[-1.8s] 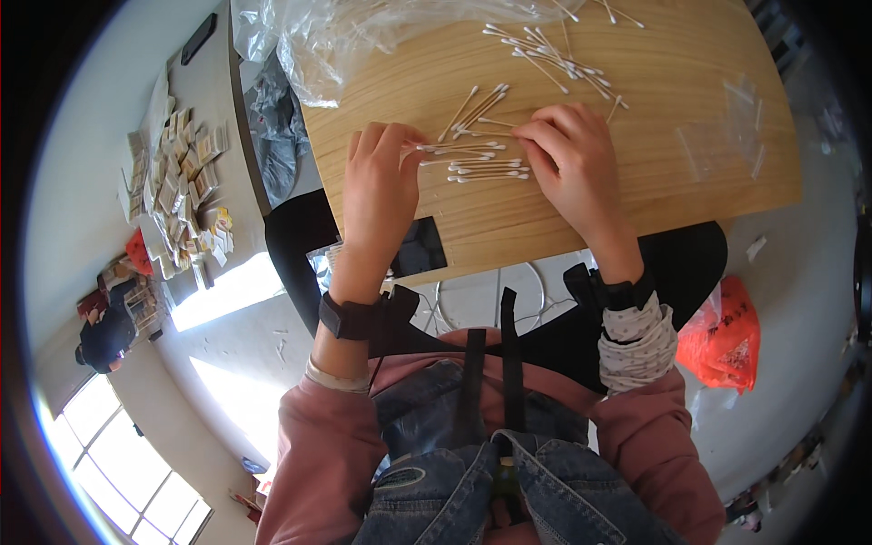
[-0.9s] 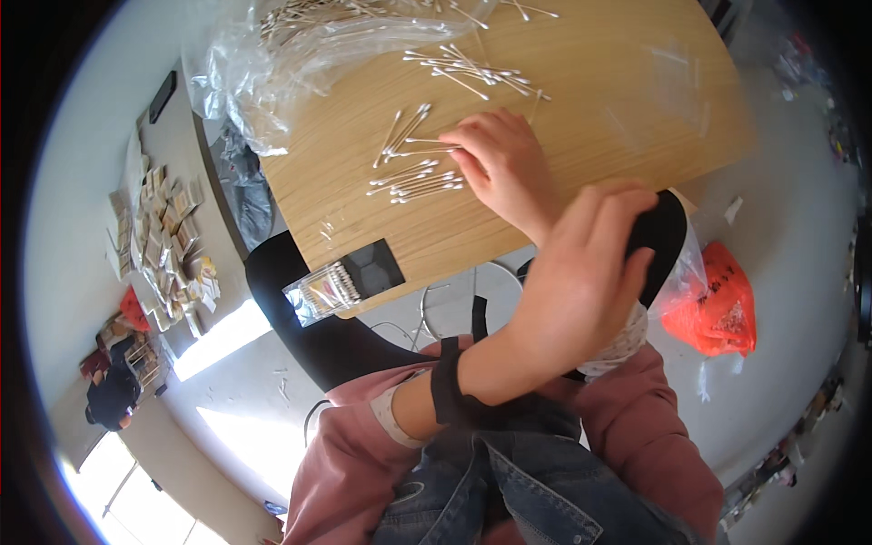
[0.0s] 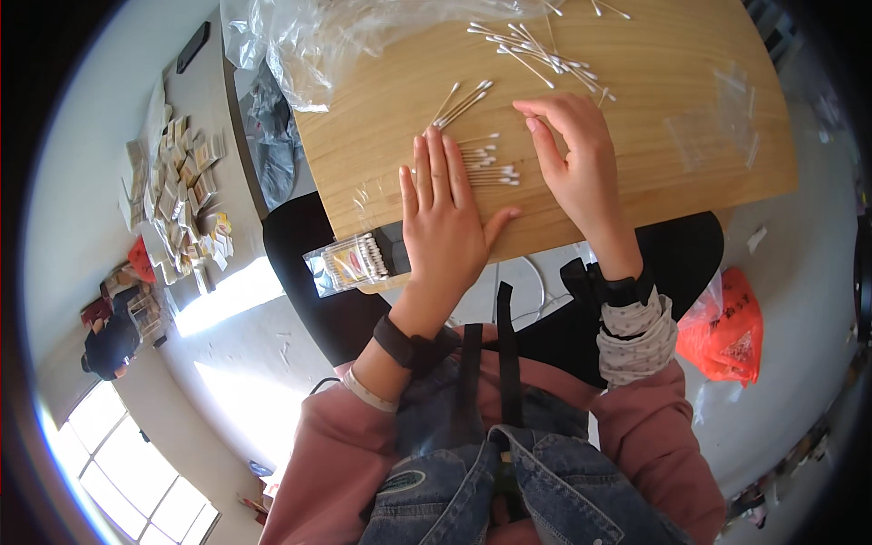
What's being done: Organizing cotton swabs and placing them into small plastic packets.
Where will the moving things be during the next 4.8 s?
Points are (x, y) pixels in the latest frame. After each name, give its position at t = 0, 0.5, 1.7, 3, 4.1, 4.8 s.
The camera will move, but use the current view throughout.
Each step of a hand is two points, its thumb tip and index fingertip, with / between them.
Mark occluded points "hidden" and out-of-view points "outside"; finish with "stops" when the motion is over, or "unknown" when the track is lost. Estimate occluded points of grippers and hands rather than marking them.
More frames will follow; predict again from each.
bunch of cotton swabs: (467, 154) (466, 149) (466, 144) (489, 145) (469, 160) (487, 157)
right hand: (533, 120)/(524, 108) (549, 112)/(529, 84) (510, 110)/(501, 75) (563, 101)/(532, 70) (550, 115)/(511, 80) (536, 176)/(528, 181)

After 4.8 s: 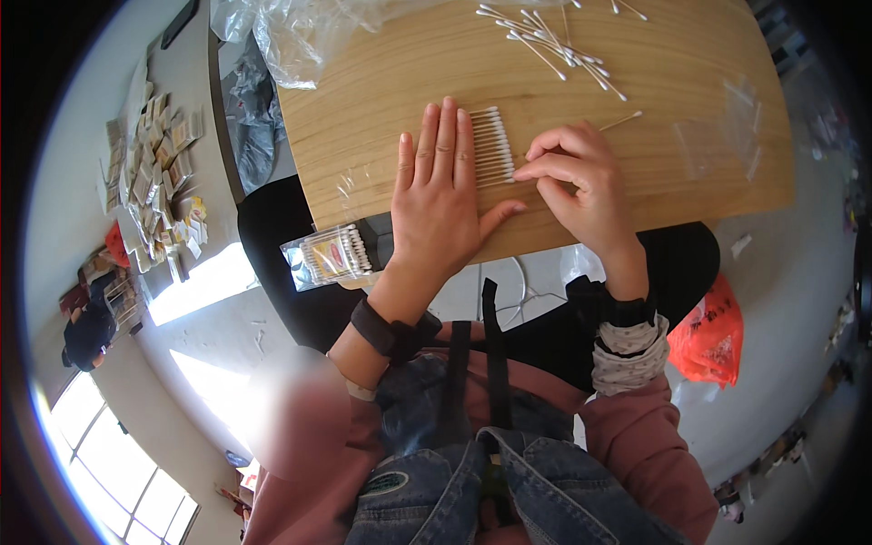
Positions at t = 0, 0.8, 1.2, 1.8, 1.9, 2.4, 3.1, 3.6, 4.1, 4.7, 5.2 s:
bunch of cotton swabs: (485, 147) (489, 148) (490, 148) (489, 149) (489, 151) (490, 152) (491, 158) (486, 166) (497, 169) (455, 187) (452, 188)
small bunch of a few cotton swabs: hidden hidden hidden hidden hidden hidden (487, 115) (497, 88) (506, 87) stops
right hand: (538, 171)/(529, 176) (546, 159)/(529, 164) (544, 151)/(525, 155) (538, 141)/(523, 145) (540, 138)/(522, 142) (537, 127)/(517, 128) (530, 122)/(512, 123) (536, 87)/(538, 83) (563, 114)/(544, 98) (463, 138)/(470, 89) (461, 143)/(442, 91)

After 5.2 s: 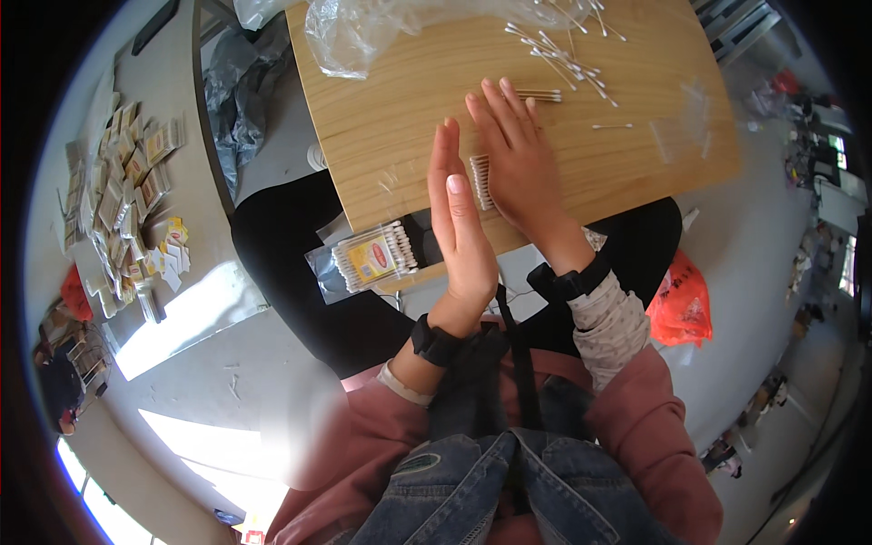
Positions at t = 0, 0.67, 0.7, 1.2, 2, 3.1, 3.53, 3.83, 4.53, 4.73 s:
bunch of cotton swabs: (484, 183) (428, 228) (427, 228) (406, 240) (399, 243) (389, 251) hidden hidden hidden hidden
bunch of cotton swabs: (559, 57) (559, 57) (559, 57) (559, 57) (559, 57) (559, 57) (567, 60) (567, 86) (517, 136) (512, 124)
small bunch of a few cotton swabs: (540, 95) (540, 95) (540, 95) (540, 95) (540, 95) (532, 94) (587, 143) hidden hidden hidden
left hand: (441, 172)/(434, 123) (345, 200)/(354, 230) (346, 200)/(355, 229) (347, 200)/(358, 227) (347, 202)/(359, 230) (332, 202)/(325, 188) (530, 82)/(552, 59) (537, 86)/(556, 66) (486, 139)/(498, 130) (501, 141)/(511, 125)
right hand: (486, 142)/(473, 94) (434, 182)/(414, 139) (432, 182)/(413, 140) (412, 197)/(389, 153) (415, 198)/(384, 152) (552, 110)/(553, 72) (599, 142)/(606, 138) (585, 98)/(586, 79) (576, 91)/(578, 87) (541, 114)/(533, 104)

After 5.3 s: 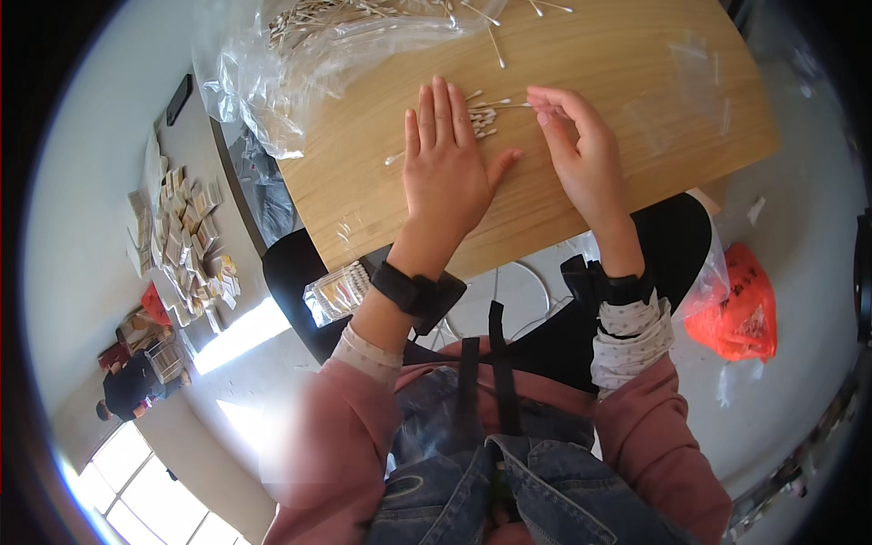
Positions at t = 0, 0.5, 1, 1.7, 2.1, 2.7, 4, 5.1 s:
bunch of cotton swabs: (478, 121) (479, 143) (479, 150) (474, 147) (458, 154) stops
single cotton swab: hidden hidden hidden hidden hidden hidden (478, 200) (693, 244)
left hand: (519, 160)/(456, 92) (521, 178)/(454, 113) (520, 181)/(451, 116) (492, 172)/(459, 116) (409, 140)/(412, 128) (396, 211)/(391, 196) (463, 253)/(455, 247) (483, 258)/(471, 251)
right hand: (542, 115)/(534, 92) (547, 109)/(543, 108) (499, 125)/(484, 121) (520, 116)/(506, 101) (497, 126)/(499, 123) (510, 195)/(511, 187) (506, 184)/(512, 183) (707, 255)/(706, 240)

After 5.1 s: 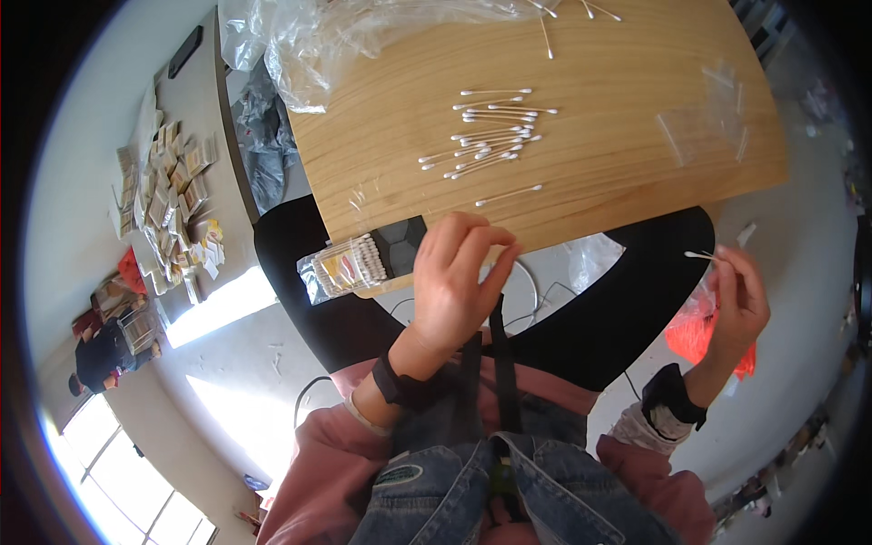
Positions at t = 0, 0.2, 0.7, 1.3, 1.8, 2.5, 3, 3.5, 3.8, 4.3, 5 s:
bunch of cotton swabs: (490, 135) (490, 135) (495, 139) (495, 126) (498, 130) (498, 137) (505, 129) (502, 126) (502, 126) (502, 133) (513, 148)
left hand: (507, 244)/(499, 235) (451, 215)/(429, 178) (427, 178)/(383, 131) (428, 136)/(410, 101) unknown
right hand: (715, 268)/(716, 254) (729, 291)/(736, 274) (514, 181)/(513, 82) (594, 106)/(568, 72) (594, 119)/(563, 84) (616, 114)/(596, 79) (607, 111)/(590, 83) (583, 100)/(557, 72) (592, 72)/(558, 46) (568, 81)/(531, 59) (600, 110)/(582, 87)

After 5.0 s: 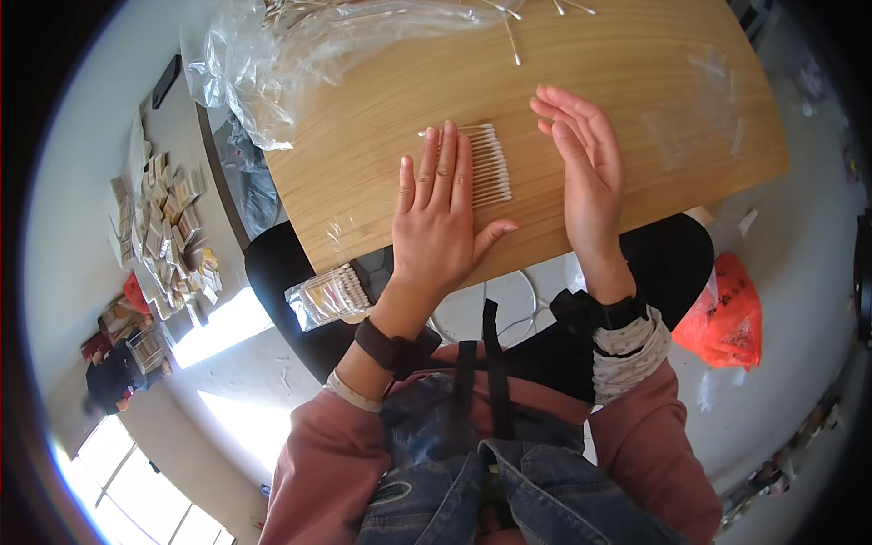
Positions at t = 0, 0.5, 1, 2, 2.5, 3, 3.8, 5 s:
single cotton swab: hidden hidden hidden hidden hidden hidden (486, 149) (532, 154)
right hand: (568, 118)/(549, 93) (534, 185)/(521, 193) (536, 178)/(522, 185) (532, 160)/(520, 166) (531, 150)/(514, 155) (528, 145)/(513, 151) (524, 139)/(509, 142) (572, 154)/(576, 154)

